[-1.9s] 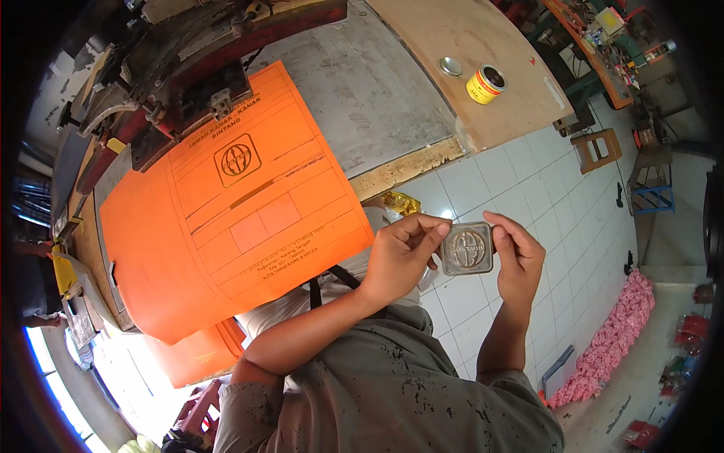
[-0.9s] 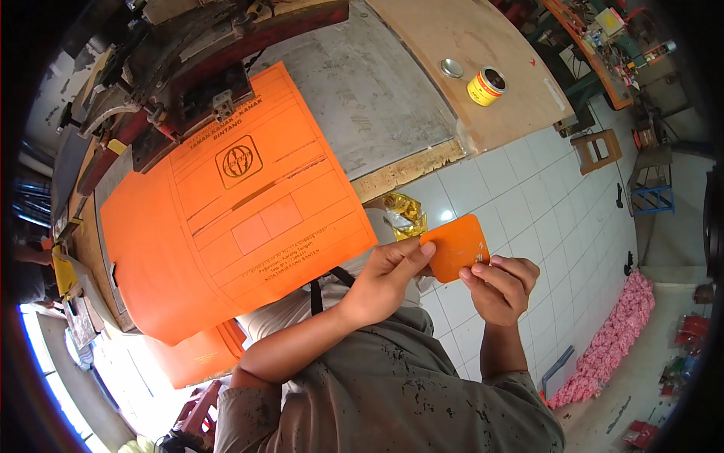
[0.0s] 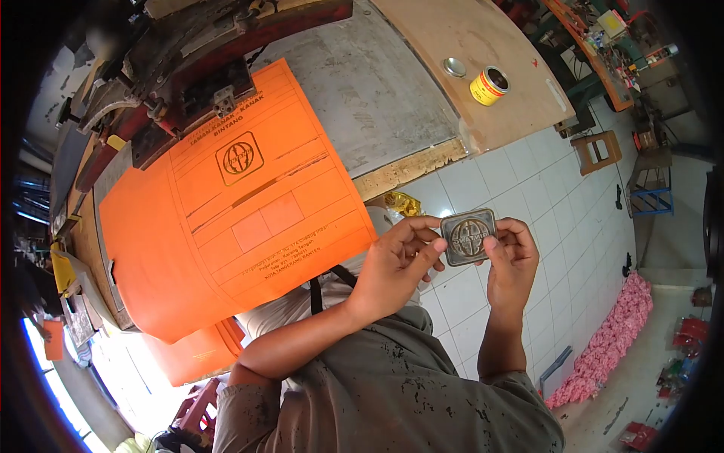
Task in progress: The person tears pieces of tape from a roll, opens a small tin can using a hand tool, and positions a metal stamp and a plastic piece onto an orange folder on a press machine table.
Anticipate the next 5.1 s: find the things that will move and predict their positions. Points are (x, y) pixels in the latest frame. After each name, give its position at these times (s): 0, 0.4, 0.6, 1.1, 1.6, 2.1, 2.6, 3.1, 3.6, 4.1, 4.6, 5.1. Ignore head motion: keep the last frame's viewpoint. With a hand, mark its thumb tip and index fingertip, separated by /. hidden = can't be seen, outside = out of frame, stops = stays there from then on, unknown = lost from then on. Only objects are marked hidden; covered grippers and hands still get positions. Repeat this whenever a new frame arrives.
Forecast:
square metal stamp plate with orange-brown back: (468, 237) (461, 235) (456, 238) (387, 187) (350, 170) (274, 163) (251, 157) (240, 158) (242, 159) (243, 159) (236, 158) (237, 158)
left hand: (438, 242)/(438, 227) (432, 242)/(434, 236) (423, 245)/(431, 242) (327, 270)/(353, 274) (293, 320)/(306, 329) (248, 358)/(253, 352) (207, 263)/(199, 241) (221, 231)/(216, 182) (221, 229)/(219, 179) (224, 230)/(221, 180) (223, 230)/(216, 179) (174, 261)/(151, 225)
right hand: (486, 237)/(494, 221) (516, 244)/(485, 210) (460, 276)/(463, 204) (404, 212)/(349, 173) (377, 162)/(310, 166) (274, 203)/(255, 159) (260, 175)/(237, 150) (258, 175)/(238, 151) (265, 170)/(246, 152) (264, 165)/(244, 149) (281, 156)/(255, 139) (333, 182)/(312, 155)

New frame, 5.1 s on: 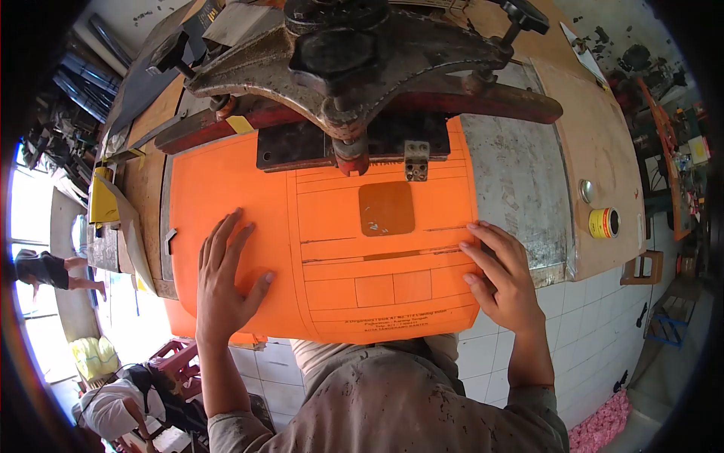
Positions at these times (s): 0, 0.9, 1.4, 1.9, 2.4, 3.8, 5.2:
small yellow tin can: (603, 223) (527, 229) (516, 226) stops
left hand: (265, 275)/(248, 227) (311, 305)/(295, 265) (339, 310)/(331, 272) (366, 306)/(353, 267) (364, 304)/(353, 262) (374, 279)/(358, 231) (373, 279)/(359, 231)
right hand: (469, 276)/(465, 246) (519, 244)/(539, 229) (515, 247)/(538, 222) (550, 242)/(536, 225) (592, 242)/(554, 216) (425, 213)/(405, 207) (383, 222)/(366, 197)

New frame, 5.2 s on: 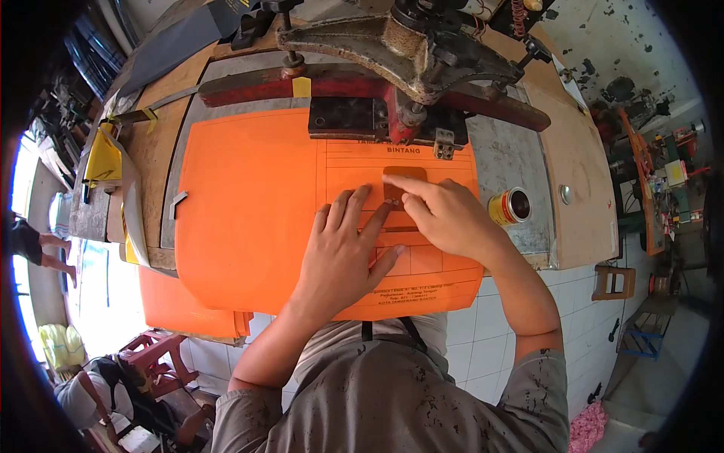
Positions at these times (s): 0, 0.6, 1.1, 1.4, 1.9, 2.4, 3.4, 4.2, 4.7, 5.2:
right hand: (409, 195)/(391, 175) (409, 197)/(397, 175) (415, 197)/(409, 170) (433, 198)/(427, 171) (520, 219)/(528, 197) (504, 229)/(523, 213) (643, 216)/(602, 188) (619, 238)/(578, 182) (435, 191)/(431, 179) (440, 200)/(436, 185)

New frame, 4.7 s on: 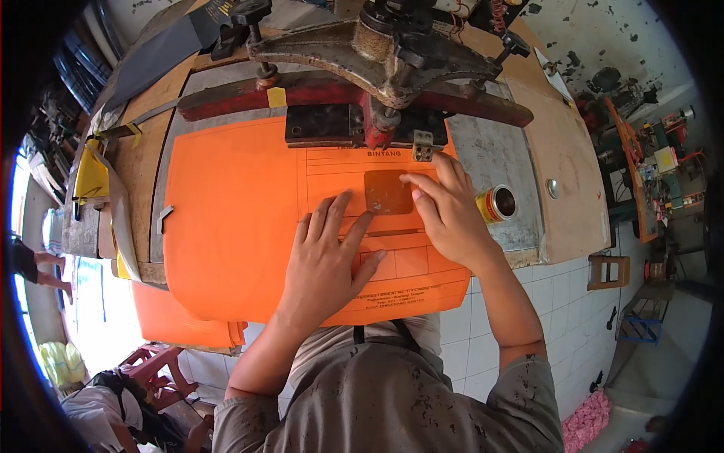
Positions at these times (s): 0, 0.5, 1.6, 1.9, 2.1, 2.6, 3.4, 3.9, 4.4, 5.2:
right hand: (417, 193)/(412, 181) (422, 202)/(417, 187) (417, 207)/(411, 182) (422, 213)/(416, 194) (424, 228)/(419, 207) (468, 224)/(464, 204) (599, 215)/(571, 187) (645, 215)/(603, 169) (576, 193)/(543, 189) (414, 211)/(404, 197)

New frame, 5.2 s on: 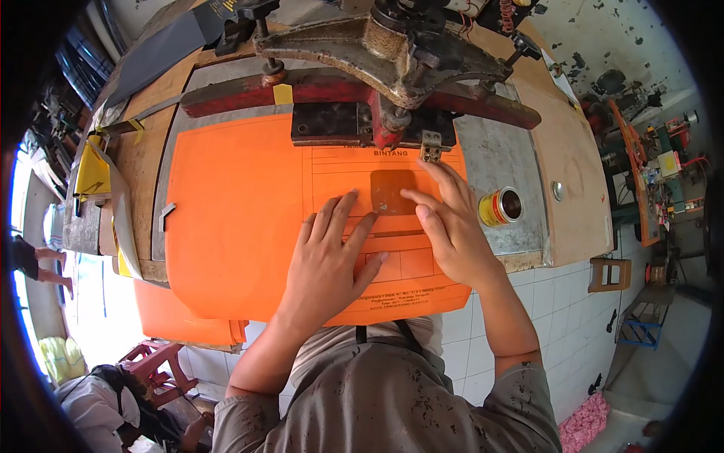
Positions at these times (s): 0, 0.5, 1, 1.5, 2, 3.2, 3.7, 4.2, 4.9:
right hand: (421, 213)/(411, 197) (426, 211)/(414, 198) (427, 224)/(421, 211) (419, 228)/(414, 212) (408, 230)/(401, 212) (541, 204)/(521, 202) (548, 203)/(526, 202) (544, 205)/(522, 202) (582, 199)/(545, 192)

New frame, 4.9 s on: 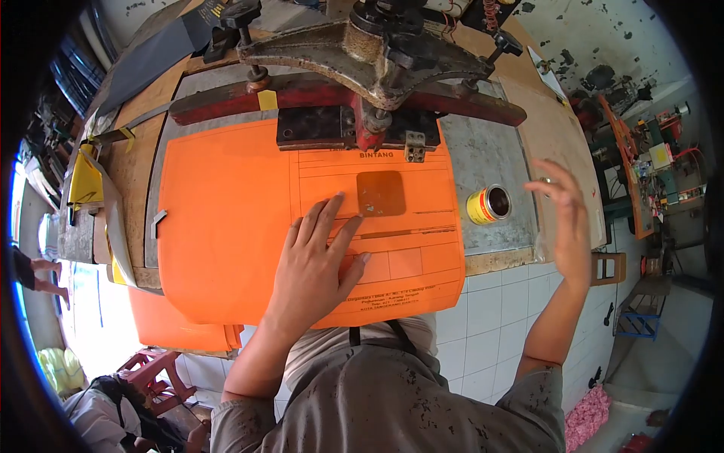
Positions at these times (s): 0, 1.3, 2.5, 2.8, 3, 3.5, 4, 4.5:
right hand: (568, 193)/(531, 188) (378, 210)/(369, 195) (373, 235)/(374, 211) (372, 238)/(374, 214) (378, 229)/(381, 203) (383, 221)/(386, 199) (387, 224)/(388, 199) (517, 202)/(503, 203)

